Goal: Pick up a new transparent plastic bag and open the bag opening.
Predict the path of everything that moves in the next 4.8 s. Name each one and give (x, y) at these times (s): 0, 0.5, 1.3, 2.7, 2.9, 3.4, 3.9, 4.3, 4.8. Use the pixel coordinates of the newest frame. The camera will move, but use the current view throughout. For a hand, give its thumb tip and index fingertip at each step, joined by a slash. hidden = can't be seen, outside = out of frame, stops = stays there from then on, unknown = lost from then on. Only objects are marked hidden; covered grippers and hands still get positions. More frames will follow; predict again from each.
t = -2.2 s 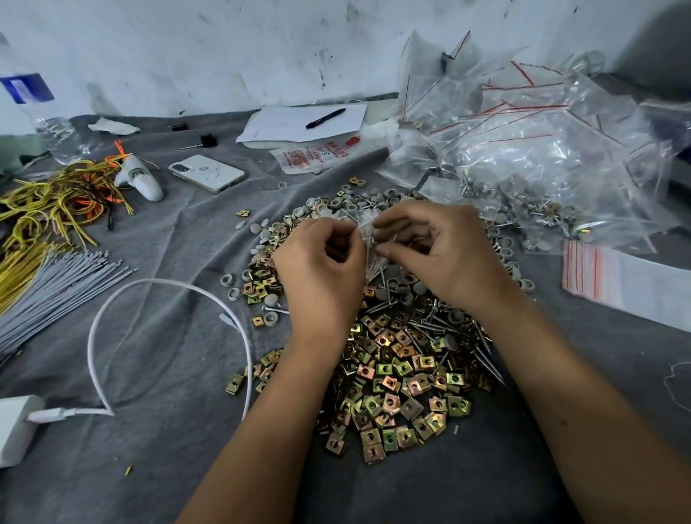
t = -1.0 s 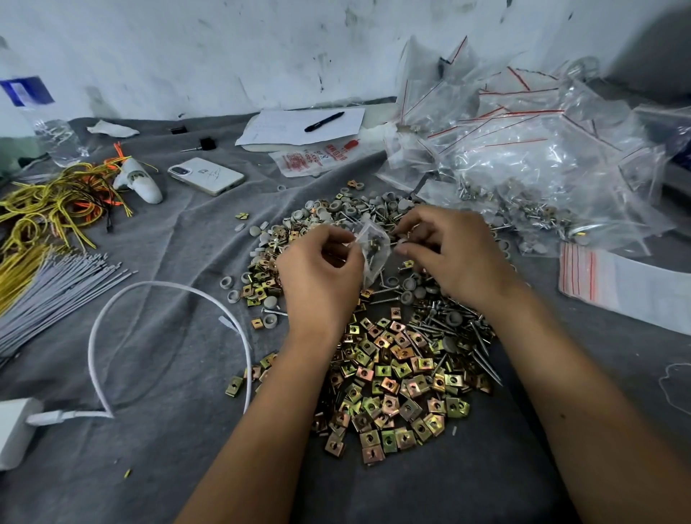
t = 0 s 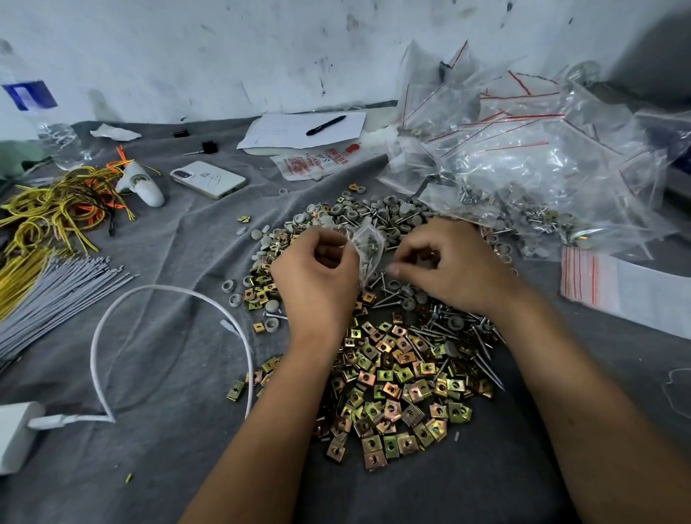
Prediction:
small clear zip bag with red stripe: (367, 251) (364, 248) (378, 257) (367, 253) (370, 255) (379, 259) stops
silver screw: hidden (384, 277) (381, 261) hidden hidden hidden hidden hidden hidden
left hand: (348, 246)/(353, 244) (346, 243)/(348, 241) (364, 248)/(364, 248) (350, 243)/(351, 240) (353, 245)/(351, 242) (366, 246)/(364, 243) (355, 244)/(355, 242) stops
right hand: (385, 273)/(392, 268) (391, 270)/(395, 268) (383, 259)/(384, 247) (386, 304)/(391, 295) (396, 257)/(399, 256) (382, 264)/(387, 252) (391, 290)/(396, 279) (390, 245)/(393, 234) (396, 273)/(407, 267)

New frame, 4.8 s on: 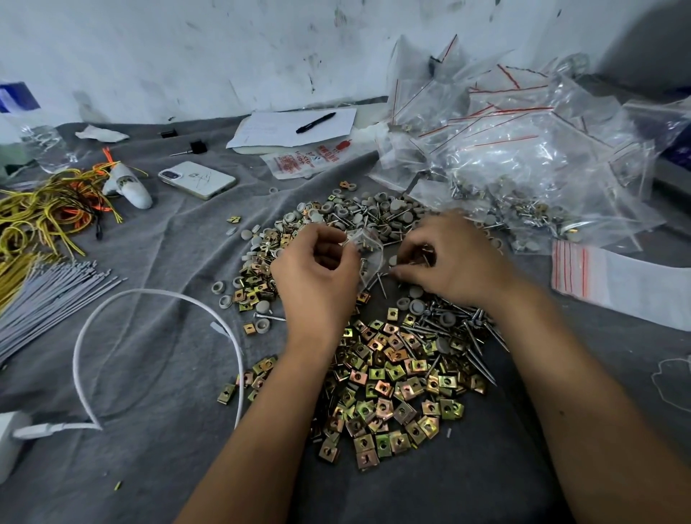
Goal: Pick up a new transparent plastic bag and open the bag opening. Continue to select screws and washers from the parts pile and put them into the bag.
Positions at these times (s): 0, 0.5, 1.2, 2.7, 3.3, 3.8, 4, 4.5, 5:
gray round washer: (394, 260) (365, 251) hidden hidden hidden hidden hidden hidden hidden
right hand: (387, 271)/(398, 264) (373, 258)/(370, 242) (394, 264)/(393, 253) (391, 250)/(393, 241) (401, 289)/(413, 275) (401, 262)/(401, 248) (386, 247)/(392, 235) (380, 259)/(373, 247) (403, 253)/(400, 239)

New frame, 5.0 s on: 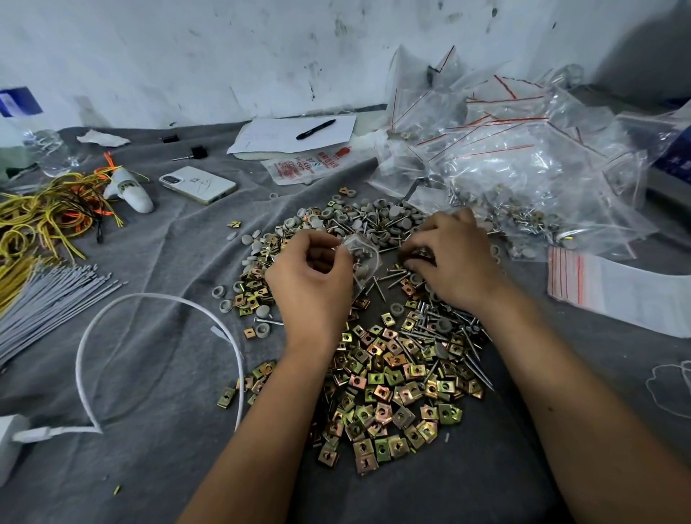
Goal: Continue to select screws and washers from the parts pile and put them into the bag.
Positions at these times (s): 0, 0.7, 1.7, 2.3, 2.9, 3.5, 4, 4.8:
left hand: (340, 248)/(342, 244) (341, 248)/(343, 245) (345, 250)/(350, 247) (344, 250)/(348, 247) (355, 251)/(354, 247) (333, 247)/(336, 241) (349, 249)/(348, 246) (353, 249)/(353, 247)
right hand: (402, 259)/(399, 245) (388, 256)/(376, 244) (390, 268)/(390, 260) (398, 322)/(394, 315) (380, 269)/(375, 254) (383, 324)/(382, 307) (377, 262)/(371, 244) (379, 251)/(375, 246)

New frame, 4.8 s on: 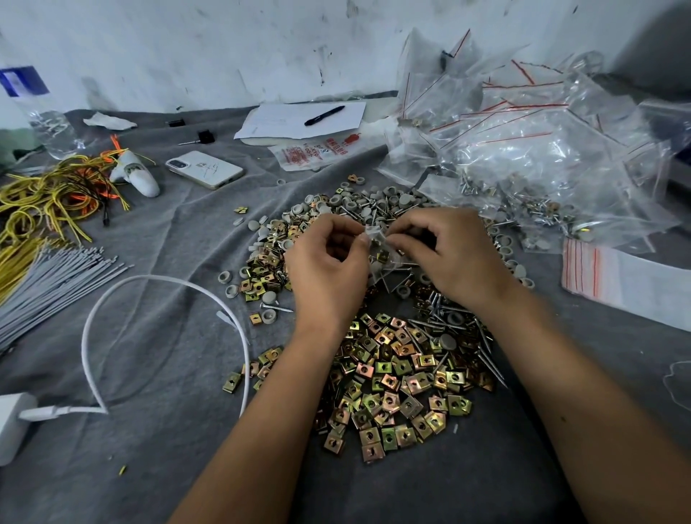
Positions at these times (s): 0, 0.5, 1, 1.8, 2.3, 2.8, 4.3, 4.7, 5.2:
silver screw: hidden hidden (438, 258) (418, 224) (442, 200) hidden hidden hidden hidden
right hand: (388, 238)/(385, 234) (389, 245)/(390, 232) (432, 248)/(435, 244) (405, 237)/(402, 226) (428, 212)/(425, 191) (436, 232)/(441, 225) (414, 245)/(412, 249) (417, 242)/(399, 241) (395, 240)/(391, 226)

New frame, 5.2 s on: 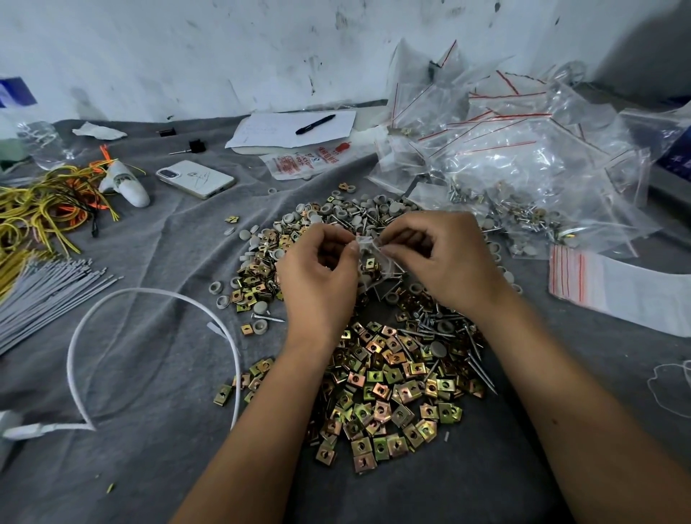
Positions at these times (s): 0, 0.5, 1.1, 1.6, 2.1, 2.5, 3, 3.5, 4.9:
small clear zip bag with red stripe: (374, 265) (369, 249) (361, 232) (373, 231) (371, 225) (372, 238) (367, 231) (363, 247) (377, 267)
left hand: (352, 245)/(354, 242) (342, 232)/(347, 228) (314, 206)/(343, 218) (346, 233)/(339, 226) (337, 196)/(331, 201) (333, 194)/(337, 205) (364, 244)/(359, 252) (358, 223)/(330, 213) (362, 245)/(358, 249)
right hand: (385, 249)/(380, 235) (390, 248)/(377, 229) (382, 203)/(393, 227) (387, 197)/(386, 204) (394, 175)/(402, 190) (397, 201)/(396, 200) (395, 177)/(396, 167) (379, 203)/(377, 195) (391, 233)/(393, 232)

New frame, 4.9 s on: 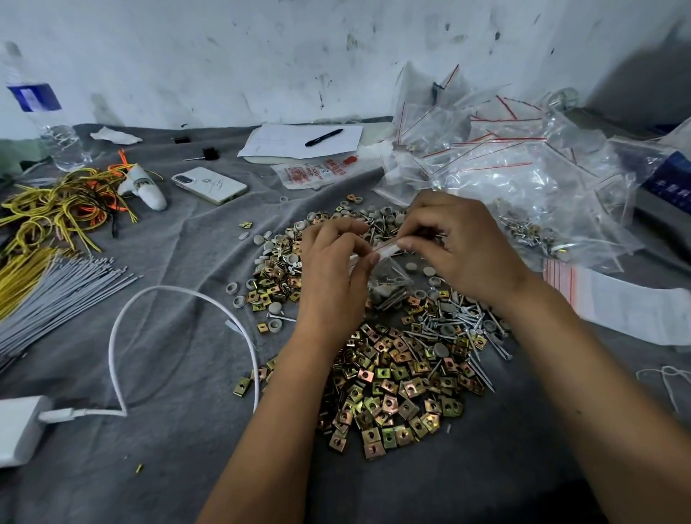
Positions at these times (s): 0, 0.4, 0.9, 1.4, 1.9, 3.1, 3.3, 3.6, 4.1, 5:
small clear zip bag with red stripe: (385, 273) (384, 277) (387, 273) (391, 282) (387, 280) (385, 279) (385, 279) (390, 278) (450, 228) (527, 217)
left hand: (372, 253)/(368, 256) (370, 261)/(367, 262) (367, 257)/(363, 256) (378, 262)/(374, 261) (375, 262)/(368, 266) (381, 256)/(376, 256) (388, 258)/(383, 253) (391, 256)/(388, 259) (473, 149)/(472, 159) (550, 207)/(527, 187)
right hand: (400, 243)/(401, 242) (394, 251)/(395, 247) (409, 241)/(411, 238) (390, 260)/(391, 253) (392, 247)/(398, 246) (383, 255)/(387, 249) (382, 258)/(386, 255) (388, 267)/(382, 242) (468, 194)/(462, 215) (569, 287)/(608, 282)

